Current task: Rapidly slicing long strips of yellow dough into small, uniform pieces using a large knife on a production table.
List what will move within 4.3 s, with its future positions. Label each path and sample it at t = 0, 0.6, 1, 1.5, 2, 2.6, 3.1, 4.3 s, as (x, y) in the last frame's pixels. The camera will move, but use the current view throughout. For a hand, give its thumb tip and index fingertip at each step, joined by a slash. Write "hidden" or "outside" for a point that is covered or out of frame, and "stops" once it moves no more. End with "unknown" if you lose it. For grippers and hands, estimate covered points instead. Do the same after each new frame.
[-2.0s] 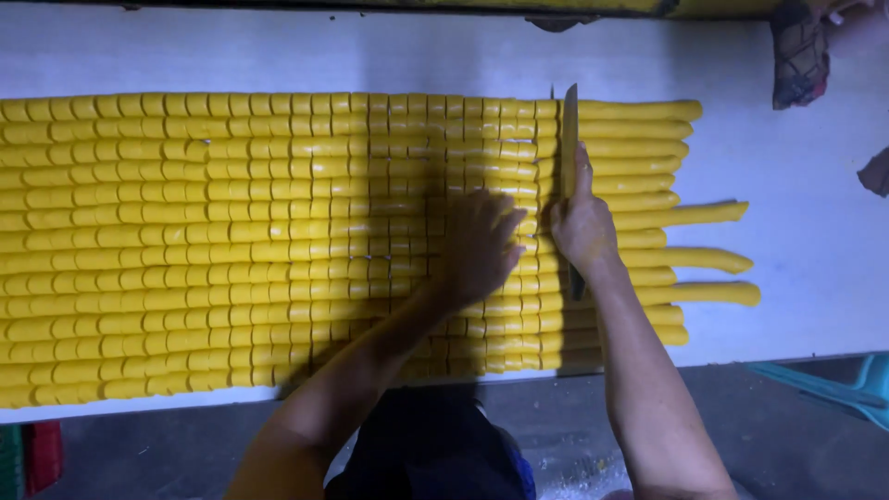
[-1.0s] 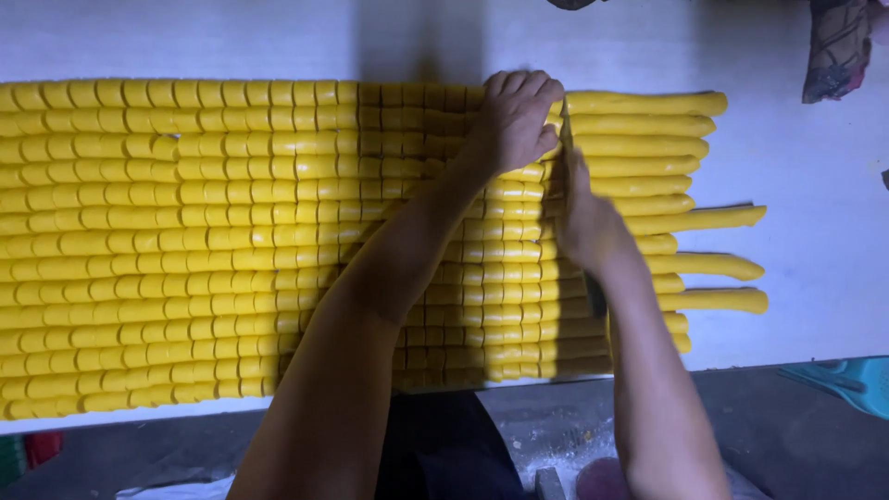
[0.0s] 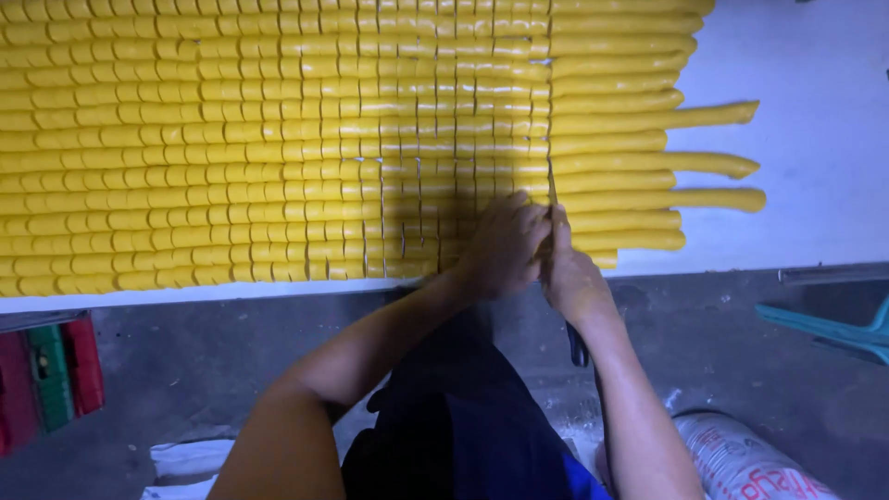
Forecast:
large knife with dark blue handle: (563, 254) (671, 282) (591, 105) (581, 65) (580, 37) (584, 139) (584, 252) (602, 70)
left hand: (541, 254)/(554, 224) (545, 271)/(542, 239) (540, 100)/(544, 42) (540, 52)/outside (557, 31)/outside (561, 116)/(569, 80) (558, 156)/(565, 125) (548, 149)/(548, 110)
right hand: (548, 270)/(559, 212) (647, 311)/(700, 238) (578, 131)/(604, 59) (567, 88)/(587, 15) (558, 50)/outside (568, 152)/(576, 91) (573, 277)/(579, 209) (586, 93)/(609, 22)

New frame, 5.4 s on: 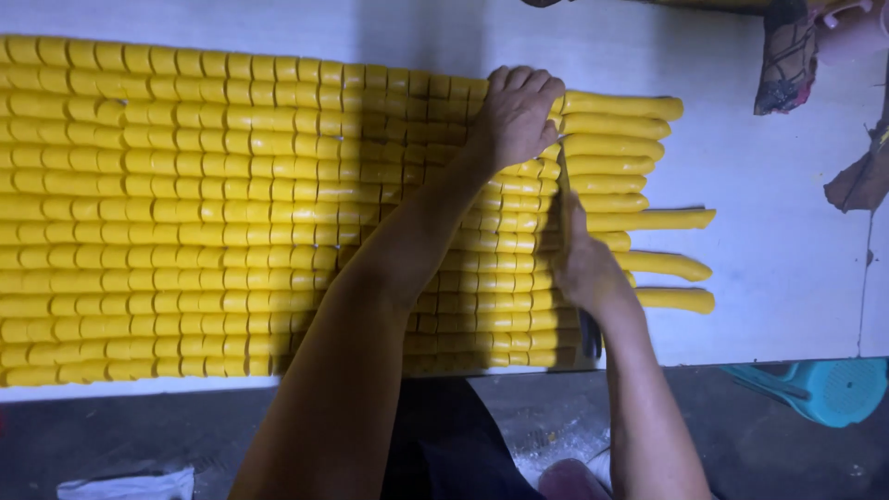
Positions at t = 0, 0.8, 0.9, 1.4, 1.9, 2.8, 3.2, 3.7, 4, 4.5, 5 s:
large knife with dark blue handle: (575, 242) (561, 374) (559, 352) (559, 471) (606, 246) (596, 161) (590, 253) (585, 340) (583, 351) (572, 389) (704, 489)
left hand: (552, 126)/(556, 95) (540, 283)/(549, 261) (540, 347)/(561, 313) (529, 363)/(544, 335) (552, 341)/(566, 302) (568, 128)/(582, 90) (567, 126)/(575, 97) (563, 232)/(574, 201) (565, 313)/(575, 293) (554, 356)/(564, 341) (560, 373)/(562, 341)
right hand: (564, 260)/(573, 188) (546, 388)/(556, 334) (541, 363)/(557, 311) (556, 499)/(563, 421) (588, 268)/(624, 207) (575, 174)/(596, 107) (580, 269)/(590, 206) (577, 357)/(582, 286) (565, 362)/(580, 305) (559, 402)/(573, 346) outside/(737, 451)

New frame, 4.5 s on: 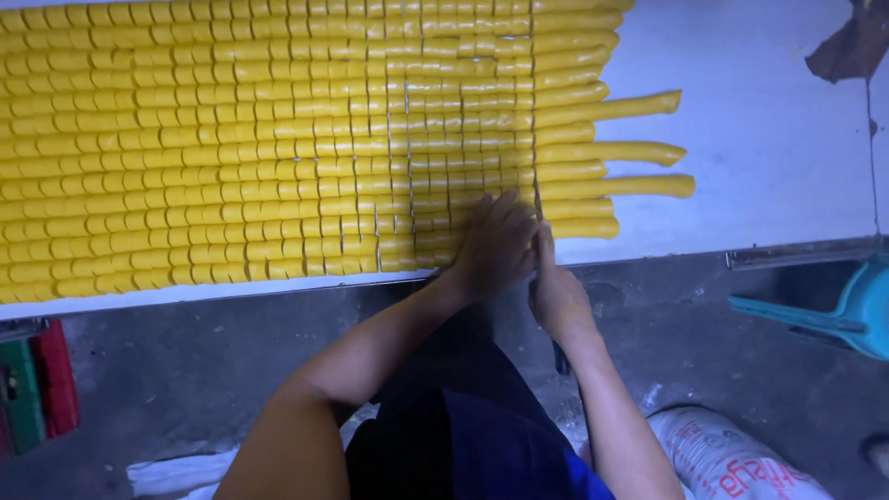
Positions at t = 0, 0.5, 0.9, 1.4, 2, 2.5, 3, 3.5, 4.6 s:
large knife with dark blue handle: (547, 271) (660, 308) (577, 112) (557, 59) (556, 30) (566, 123) (565, 207) (572, 271) (579, 75)
left hand: (531, 248)/(536, 227) (535, 259)/(534, 228) (543, 239)/(540, 223) (515, 80)/(515, 58) (536, 29)/outside (539, 113)/(546, 78) (538, 160)/(542, 144) (545, 215)/(552, 192) (537, 206)/(535, 178)
right hand: (537, 285)/(543, 229) (639, 332)/(685, 262) (566, 135)/(588, 65) (545, 78)/(559, 13) (539, 45)/outside (551, 135)/(557, 81) (554, 224)/(557, 167) (564, 289)/(566, 229) (570, 95)/(588, 29)

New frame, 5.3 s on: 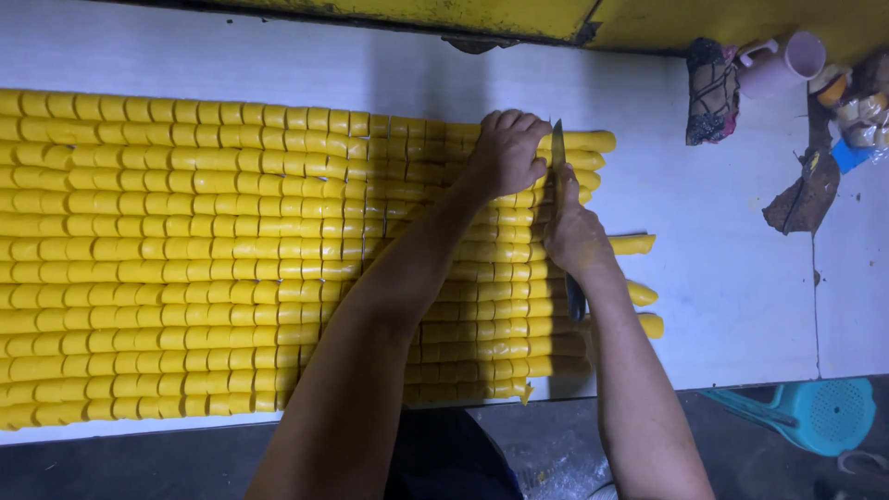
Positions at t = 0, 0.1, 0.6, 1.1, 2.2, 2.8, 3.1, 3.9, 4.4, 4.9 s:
large knife with dark blue handle: (564, 215) (566, 206) (565, 286) (565, 380) (595, 276) (580, 211) (581, 210) (586, 269) (581, 331) (575, 397)
left hand: (540, 165)/(547, 132) (541, 165)/(549, 132) (544, 179)/(554, 150) (536, 251)/(546, 225) (538, 344)/(551, 316) (546, 186)/(556, 159) (559, 165)/(565, 131) (557, 254)/(569, 224) (562, 299)/(569, 277) (551, 330)/(557, 310)
right hand: (551, 228)/(565, 171) (543, 218)/(558, 156) (561, 299)/(560, 234) (550, 406)/(555, 336) (584, 293)/(609, 234) (567, 228)/(585, 170) (567, 222)/(580, 166) (570, 276)/(582, 227) (563, 338)/(576, 281) (566, 406)/(569, 356)

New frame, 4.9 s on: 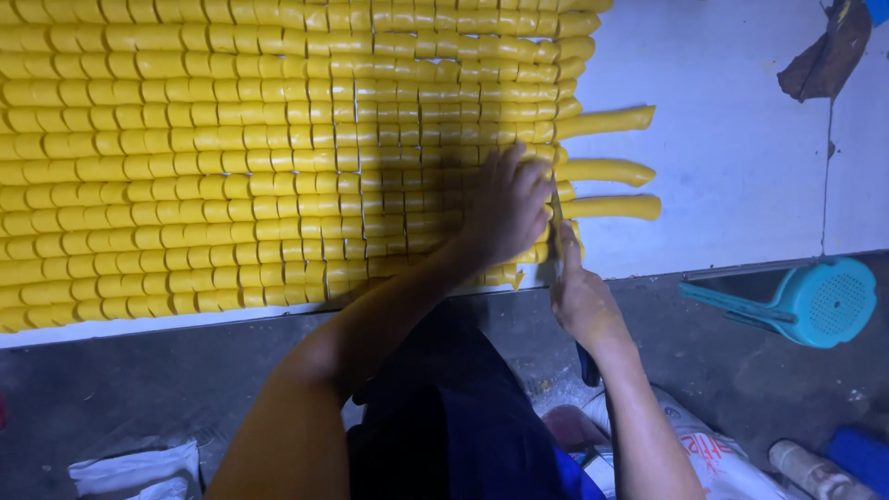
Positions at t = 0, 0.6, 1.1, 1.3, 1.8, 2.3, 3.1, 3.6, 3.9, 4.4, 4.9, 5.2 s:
large knife with dark blue handle: (568, 275) (641, 385) (651, 312) (654, 295) (647, 237) (647, 196) (598, 60) (597, 62) (594, 27) (602, 100) (609, 65) (600, 72)
small yellow dough offcut: (568, 107) (568, 107) (568, 107) (570, 103) (497, 7) (467, 16) stops
left hand: (543, 212)/(550, 189) (542, 266)/(555, 240) (554, 171)/(561, 158) (551, 141)/(553, 144) (498, 28)/(513, 47) (561, 87)/(563, 79) (535, 96)/(542, 56) (574, 6)/outside (570, 4)/outside (568, 78)/(573, 50) (568, 85)/(572, 68) (567, 85)/(569, 72)
right hand: (559, 285)/(562, 236) (631, 399)/(656, 333) (633, 323)/(681, 278) (638, 309)/(684, 261) (634, 249)/(669, 194) (625, 212)/(669, 150) (586, 77)/(605, 10) (582, 77)/(599, 14) (584, 47)/outside (596, 117)/(596, 60) (602, 89)/(607, 22) (581, 99)/(592, 28)

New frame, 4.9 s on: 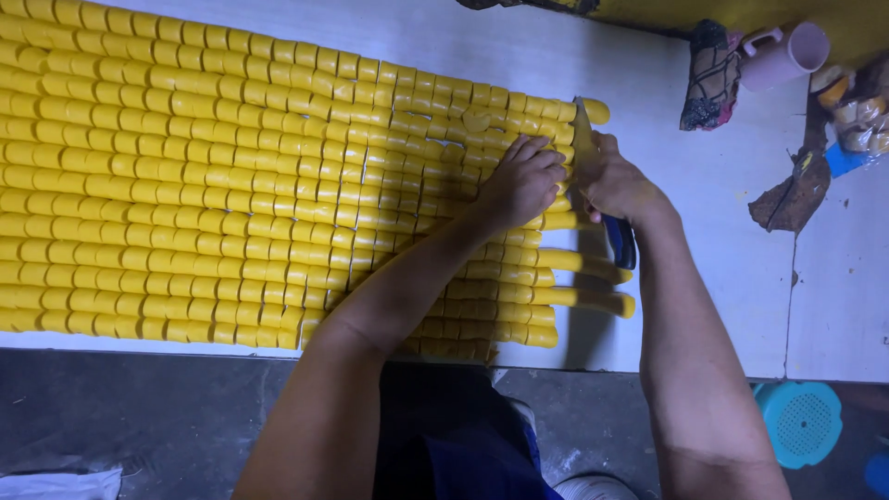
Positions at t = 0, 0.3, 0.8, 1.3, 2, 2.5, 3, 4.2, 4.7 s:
large knife with dark blue handle: (594, 181) (584, 187) (582, 193) (574, 242) (570, 290) (559, 339) (561, 368) (625, 427) (699, 331)
left hand: (557, 189)/(562, 175) (556, 189)/(559, 178) (559, 187)/(562, 173) (553, 224)/(560, 202) (546, 283)/(553, 261) (540, 282)/(546, 265) (534, 297)/(544, 283) (565, 299)/(564, 304) (601, 298)/(606, 297)
right hand: (586, 201)/(596, 145) (565, 208)/(581, 149) (571, 201)/(583, 156) (557, 242)/(572, 192) (561, 298)/(570, 239) (550, 354)/(560, 297) (551, 385)/(560, 324) (613, 441)/(652, 393) (684, 330)/(730, 323)

